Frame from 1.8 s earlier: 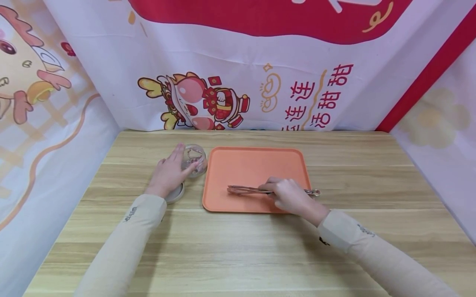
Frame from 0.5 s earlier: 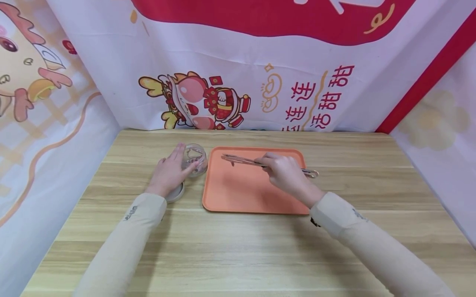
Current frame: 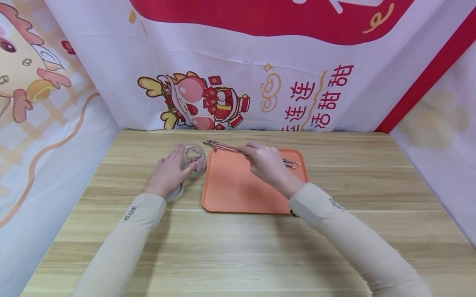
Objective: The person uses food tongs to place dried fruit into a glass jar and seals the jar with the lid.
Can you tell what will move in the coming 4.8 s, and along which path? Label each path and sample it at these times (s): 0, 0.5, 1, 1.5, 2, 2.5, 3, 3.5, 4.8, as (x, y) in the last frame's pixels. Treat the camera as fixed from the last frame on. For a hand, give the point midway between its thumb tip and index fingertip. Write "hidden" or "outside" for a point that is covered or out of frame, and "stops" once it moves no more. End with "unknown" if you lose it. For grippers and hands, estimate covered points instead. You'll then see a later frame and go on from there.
metal food tongs: (245, 153) (227, 152) (223, 157) (222, 158) (226, 156) (240, 150) (273, 151) (309, 149) (353, 166)
right hand: (237, 153) (222, 153) (218, 158) (218, 159) (220, 155) (233, 149) (261, 143) (291, 141) (344, 162)

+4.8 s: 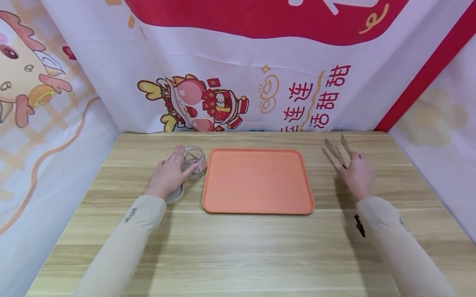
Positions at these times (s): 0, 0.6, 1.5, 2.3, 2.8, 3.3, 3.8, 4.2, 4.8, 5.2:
metal food tongs: (347, 163) (350, 167) (351, 168) (350, 167) (358, 181) stops
right hand: (343, 161) (349, 170) (350, 174) (347, 173) (342, 160) (326, 147) (309, 142) (292, 141) (249, 142) (227, 149)

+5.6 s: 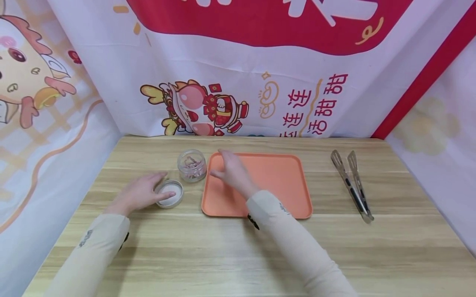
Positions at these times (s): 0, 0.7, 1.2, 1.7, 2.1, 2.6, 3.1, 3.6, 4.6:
round white jar lid: (169, 194) (171, 192) (169, 189) (164, 180) (163, 177) (161, 173) (160, 169) (157, 166) (157, 163)
left hand: (168, 182) (170, 190) (169, 187) (161, 178) (159, 174) (159, 170) (157, 166) (155, 164) (159, 158)
right hand: (211, 160) (193, 166) (192, 165) (191, 162) (190, 164) (190, 167) (189, 169) stops

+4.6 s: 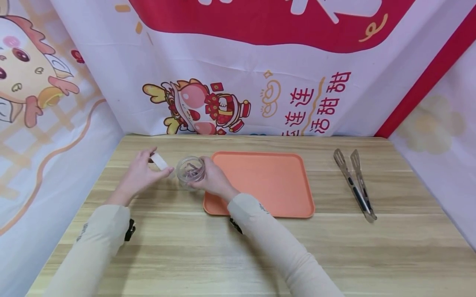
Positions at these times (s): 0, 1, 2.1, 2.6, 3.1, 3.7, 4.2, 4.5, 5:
round white jar lid: (159, 162) (175, 166) (178, 169) (181, 170) stops
left hand: (161, 157) (177, 163) (180, 166) (183, 167) (185, 166) stops

